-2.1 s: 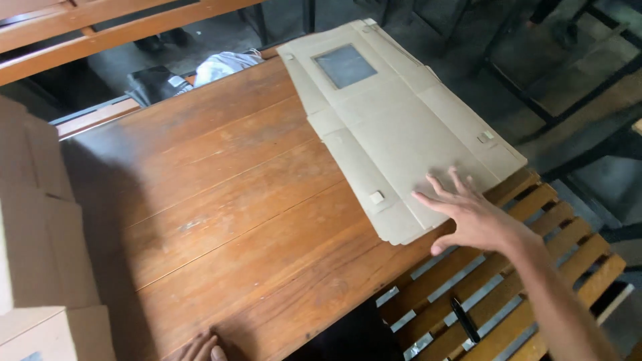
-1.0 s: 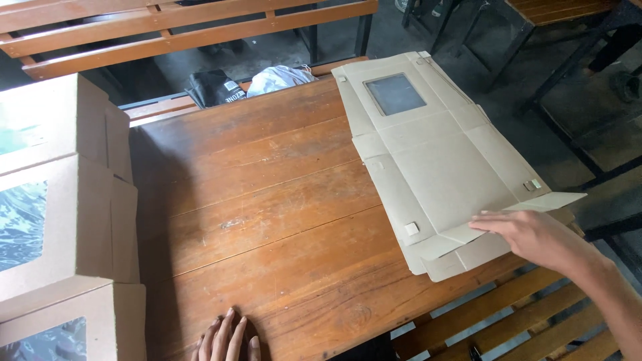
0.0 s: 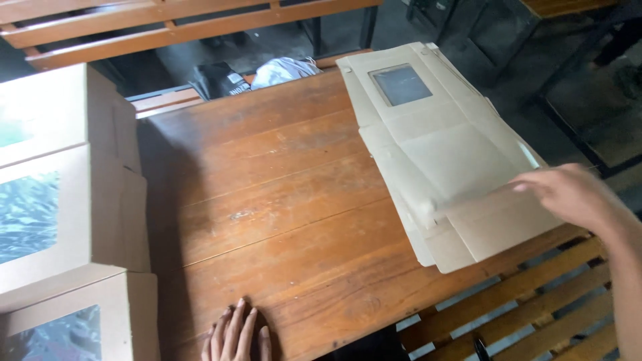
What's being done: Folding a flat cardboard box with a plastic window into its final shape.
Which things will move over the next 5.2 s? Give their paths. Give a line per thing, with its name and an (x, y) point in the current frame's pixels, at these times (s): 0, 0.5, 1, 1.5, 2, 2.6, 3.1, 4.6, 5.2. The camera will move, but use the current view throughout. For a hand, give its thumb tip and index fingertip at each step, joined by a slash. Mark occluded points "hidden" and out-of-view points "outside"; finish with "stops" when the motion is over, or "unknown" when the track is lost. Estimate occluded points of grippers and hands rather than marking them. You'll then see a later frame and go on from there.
flat cardboard box with plastic window: (433, 142) (425, 130) (355, 133) (263, 164) (273, 155) (268, 152) (273, 153) stops
left hand: (261, 324)/(256, 310) (259, 329)/(254, 314) (261, 333)/(254, 316) (208, 302)/(216, 288) (208, 220)/(194, 210) (220, 232)/(211, 233) (211, 231)/(197, 219) (228, 222)/(212, 204) (234, 225)/(210, 205)
right hand: (535, 195)/(514, 188) (527, 163)/(505, 133) (382, 193)/(347, 183) (272, 282)/(272, 239) (296, 200)/(297, 191) (279, 206)/(281, 198) (346, 174)/(343, 170) (373, 155)/(401, 136) (371, 156)/(397, 140)

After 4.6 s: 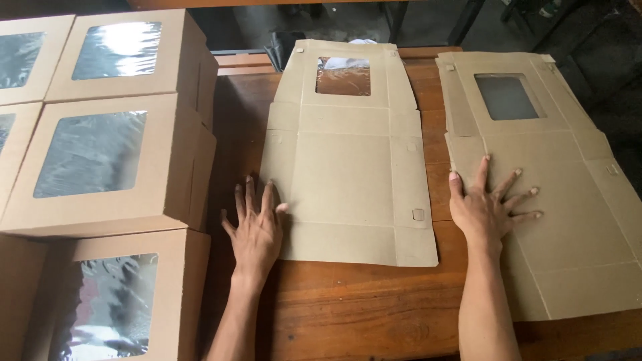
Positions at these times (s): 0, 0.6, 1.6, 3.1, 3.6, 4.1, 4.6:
flat cardboard box with plastic window: (344, 143) (343, 146) (341, 147) (334, 140) (332, 134) (332, 135) (364, 137)
left hand: (284, 205)/(271, 182) (289, 208)/(269, 182) (288, 208)/(267, 184) (329, 234)/(311, 221) (316, 221)/(304, 213) (300, 221)/(309, 219) (333, 263)/(326, 255)
right hand: (454, 171)/(489, 156) (451, 172)/(483, 160) (449, 173)/(483, 160) (389, 198)/(387, 186) (385, 234)/(379, 224) (427, 162)/(434, 148) (432, 181)/(447, 155)

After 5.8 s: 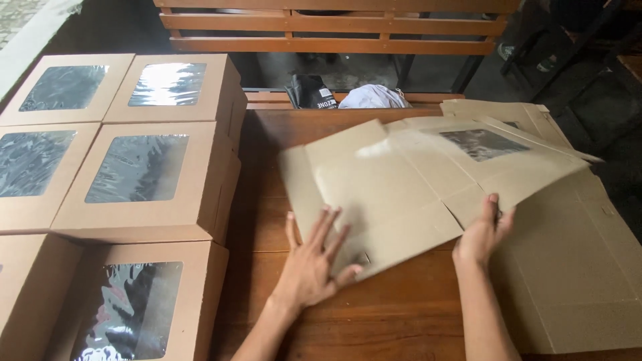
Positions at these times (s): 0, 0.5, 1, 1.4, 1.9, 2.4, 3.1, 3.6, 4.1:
flat cardboard box with plastic window: (421, 175) (434, 163) (400, 165) (377, 170) (354, 180) (352, 164) (349, 155) (353, 165) (356, 165)
left hand: (362, 270)/(351, 222) (349, 247)/(333, 227) (373, 223)/(361, 221) (329, 211)/(310, 192) (298, 205)/(287, 177) (286, 194)/(292, 191) (324, 223)/(319, 201) (325, 234)/(320, 213) (322, 232)/(322, 212)
right hand: (494, 198)/(514, 208) (493, 209)/(505, 214) (402, 227)/(434, 227) (390, 243)/(418, 251) (425, 233)/(423, 237) (349, 275)/(352, 262) (371, 253)/(367, 247) (379, 240)/(382, 236) (402, 235)/(410, 238)

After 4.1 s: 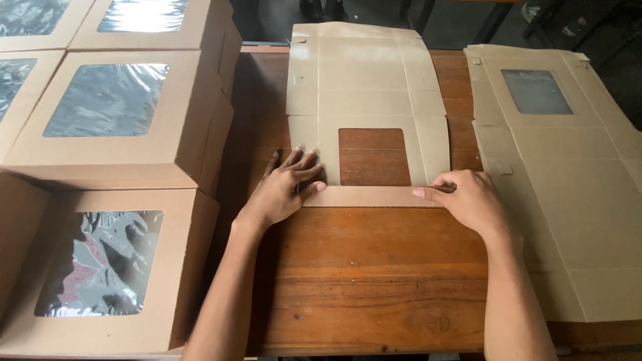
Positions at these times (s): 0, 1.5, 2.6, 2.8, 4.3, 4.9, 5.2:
left hand: (325, 186)/(326, 166) (321, 187)/(311, 190) (325, 200)/(341, 183) (343, 200)/(347, 188) (344, 191)/(350, 185) (340, 176)/(349, 168) (339, 178)/(340, 172)
right hand: (418, 192)/(427, 195) (440, 195)/(434, 182) (411, 197)/(409, 175) (395, 197)/(392, 170) (375, 189)/(368, 178) (384, 181)/(391, 165) (398, 171)/(396, 168)

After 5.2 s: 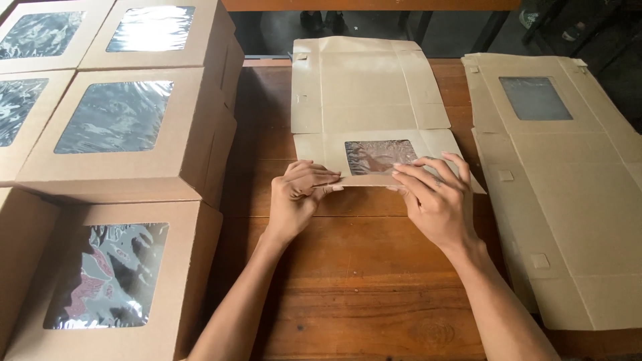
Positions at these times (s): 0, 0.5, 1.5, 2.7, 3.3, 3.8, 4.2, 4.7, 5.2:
flat cardboard box with plastic window: (371, 118) (370, 125) (367, 129) (367, 133) (365, 131) (363, 130) (358, 131) stops
left hand: (338, 187)/(339, 181) (357, 203)/(356, 200) (352, 207)/(361, 208) (357, 204)/(364, 209) (365, 210)/(366, 206) (341, 195)/(358, 205) (341, 201)/(350, 211) (340, 193)/(347, 202) (334, 197)/(352, 196)
right hand: (396, 179)/(395, 176) (367, 204)/(366, 207) (371, 200)/(372, 210) (373, 206)/(372, 212) (378, 200)/(376, 209) (389, 189)/(384, 204) (383, 192)/(373, 205) (386, 191)/(382, 193) (385, 188)/(380, 189)

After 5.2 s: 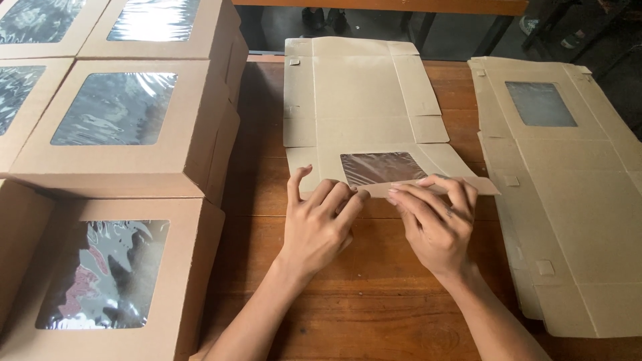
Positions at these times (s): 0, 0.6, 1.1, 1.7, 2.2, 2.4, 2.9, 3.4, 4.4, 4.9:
flat cardboard box with plastic window: (364, 130) (366, 130) (361, 131) (357, 131) (352, 132) (351, 134) (347, 134) (351, 134) (355, 123) (355, 123)
left hand: (342, 198)/(360, 197) (348, 199)/(370, 202) (338, 206)/(361, 202) (341, 209)/(357, 209) (337, 201)/(361, 201) (336, 197)/(356, 195) (334, 201)/(359, 199) (357, 208)/(374, 215) (348, 205)/(325, 167) (351, 207)/(326, 170)
right hand: (394, 190)/(389, 191) (394, 195)/(391, 195) (392, 196)/(389, 195) (396, 197)/(394, 197) (400, 195)/(403, 200) (401, 196)/(401, 194) (402, 198)/(403, 202) (395, 203)/(393, 215) (411, 227)/(415, 207) (423, 232)/(426, 205)

